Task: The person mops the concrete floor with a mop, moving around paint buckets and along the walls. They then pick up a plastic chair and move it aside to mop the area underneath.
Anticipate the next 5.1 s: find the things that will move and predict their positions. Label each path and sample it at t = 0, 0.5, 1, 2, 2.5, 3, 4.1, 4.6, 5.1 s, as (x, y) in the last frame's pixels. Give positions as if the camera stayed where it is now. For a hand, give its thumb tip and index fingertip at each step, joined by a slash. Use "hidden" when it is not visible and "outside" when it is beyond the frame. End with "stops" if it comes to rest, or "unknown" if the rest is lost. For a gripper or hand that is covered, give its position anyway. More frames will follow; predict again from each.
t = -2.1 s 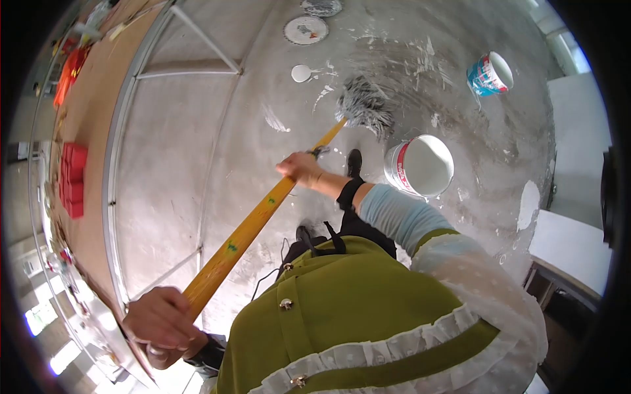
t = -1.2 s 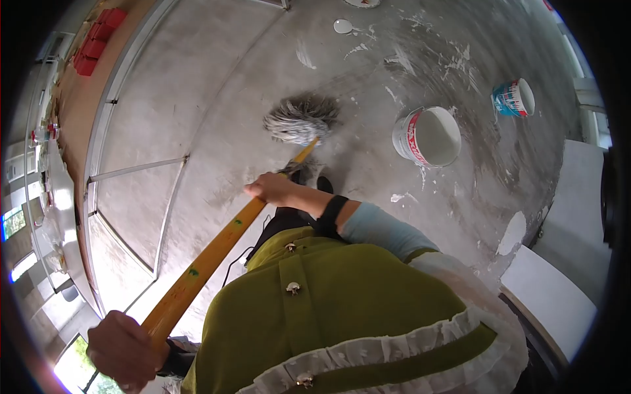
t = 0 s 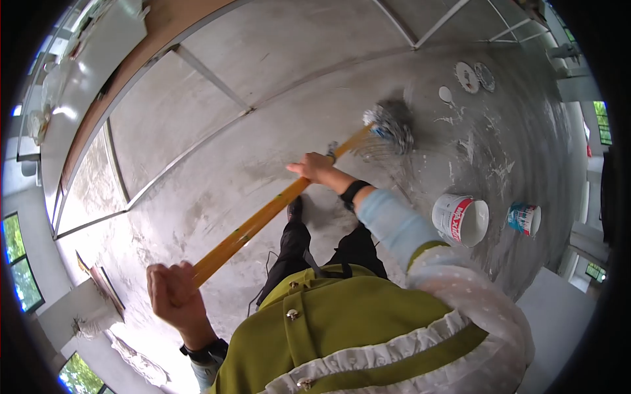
string mop with yellow handle: (333, 155) (179, 221) (345, 220) (444, 280) (402, 276) (429, 330) (341, 361) (288, 358) (362, 386)
right hand: (299, 175)/(291, 168) (163, 248)/(173, 251) (294, 231)/(292, 228) (392, 234)/(385, 236) (355, 256)/(352, 255) (407, 314)/(406, 313) (307, 346)/(306, 347) (248, 351)/(247, 347) (349, 370)/(348, 369)

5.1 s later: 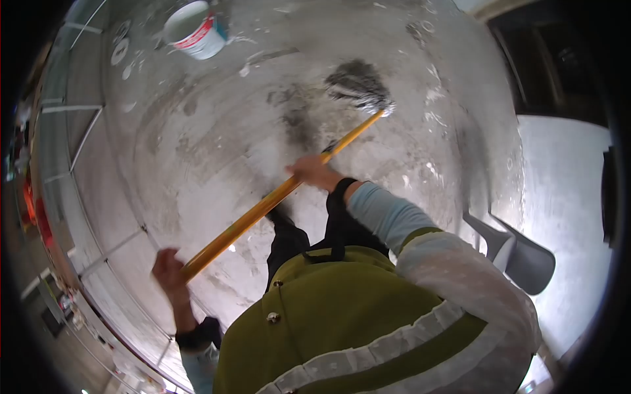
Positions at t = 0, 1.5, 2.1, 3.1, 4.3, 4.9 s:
string mop with yellow handle: (325, 157) (240, 355) (264, 355) (395, 316) outside (205, 352)
left hand: (175, 260)/(179, 256) outside outside (362, 378)/(363, 380) outside outside
right hand: (294, 177)/(297, 177) (256, 360)/(254, 362) (273, 360)/(273, 357) (390, 267)/(393, 270) outside (224, 371)/(228, 365)

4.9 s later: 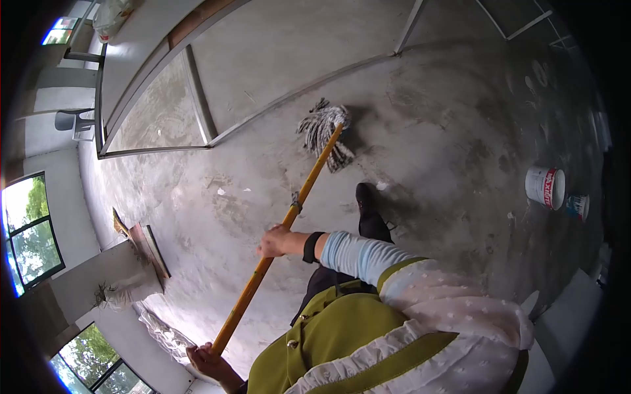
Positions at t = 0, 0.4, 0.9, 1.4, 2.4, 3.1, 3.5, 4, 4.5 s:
string mop with yellow handle: (297, 205) (432, 106) (357, 172) (209, 284) (368, 382) (346, 380) (243, 351) (171, 325) (252, 371)
left hand: (197, 348)/(203, 351) (343, 160)/(347, 175) (176, 253)/(190, 261) (84, 321)/(81, 315) outside (318, 389)/(312, 391) (134, 341)/(141, 346) (113, 366)/(120, 367) (150, 391)/(151, 387)
right hand: (260, 249)/(270, 247) (403, 125)/(404, 126) (325, 175)/(320, 171) (187, 264)/(199, 267) (361, 345)/(361, 345) (341, 346)/(342, 344) (231, 309)/(233, 309) (162, 286)/(166, 286) (219, 350)/(220, 345)

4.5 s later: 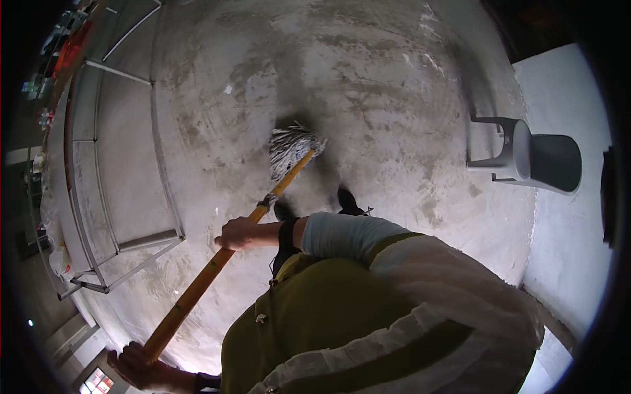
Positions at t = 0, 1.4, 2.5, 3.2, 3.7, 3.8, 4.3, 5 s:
string mop with yellow handle: (267, 202) (293, 295) (264, 343) (468, 291) (465, 348) (459, 361) (486, 335) (518, 323)
left hand: (114, 358)/(112, 345) (194, 359)/(206, 357) outside (432, 345)/(433, 345) (437, 377)/(438, 375) (436, 392)/(442, 389) outside outside
right hand: (221, 245)/(228, 245) (296, 243)/(309, 250) (254, 359)/(257, 355) (434, 271)/(434, 268) (422, 351)/(421, 341) (414, 356)/(418, 345) (511, 332)/(512, 332) (519, 322)/(524, 316)

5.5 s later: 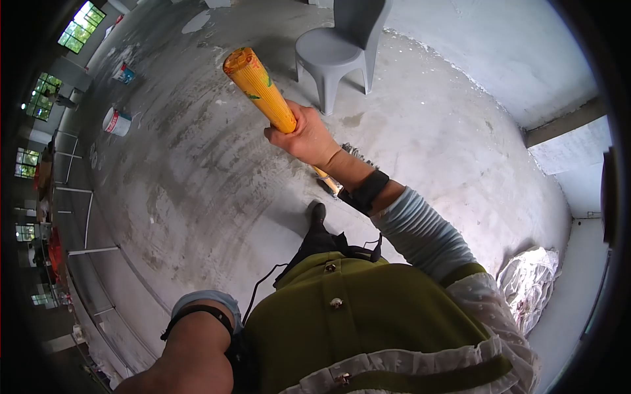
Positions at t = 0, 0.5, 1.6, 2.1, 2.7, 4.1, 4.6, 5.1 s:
string mop with yellow handle: (299, 140) (293, 86) (331, 77) (307, 25) (318, 24) (232, 154) (192, 237) (185, 308)
gray plastic chair: (342, 41) (342, 41) (342, 41) (342, 41) (342, 29) (264, 45) (182, 100) (119, 231)
right hand: (269, 136)/(274, 120) (271, 81)/(275, 73) (412, 34)/(409, 32) outside outside (206, 18)/(203, 17) (113, 81)/(115, 81) (56, 223)/(58, 221)

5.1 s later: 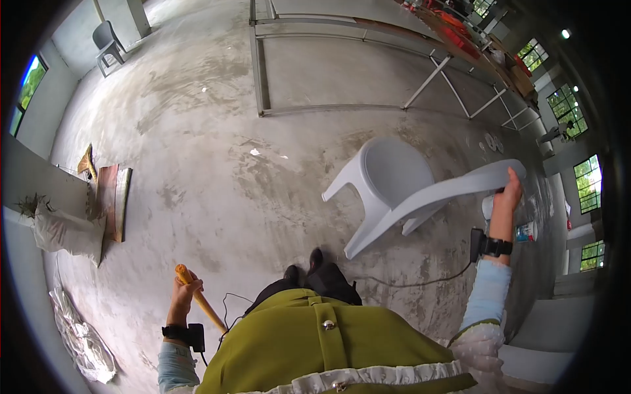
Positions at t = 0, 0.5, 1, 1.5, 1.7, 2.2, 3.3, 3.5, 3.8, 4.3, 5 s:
string mop with yellow handle: (219, 324) (215, 248) hidden hidden hidden hidden (233, 275) (245, 312) (250, 341) (339, 387) outside
gray plastic chair: (409, 192) (346, 86) (325, 80) (326, 91) (316, 78) (316, 72) (315, 68) (315, 68) (315, 68) (315, 68) hidden
left hand: (200, 283)/(196, 281) (225, 249)/(220, 250) (218, 258)/(214, 258) unknown
right hand: (511, 166)/(508, 167) (403, 34)/(404, 37) (359, 32)/(361, 34) (365, 46)/(365, 50) (332, 37)/(333, 39) (320, 31)/(319, 33) (407, 286)/(406, 288) (379, 314)/(379, 315) (372, 344)/(372, 343) outside outside

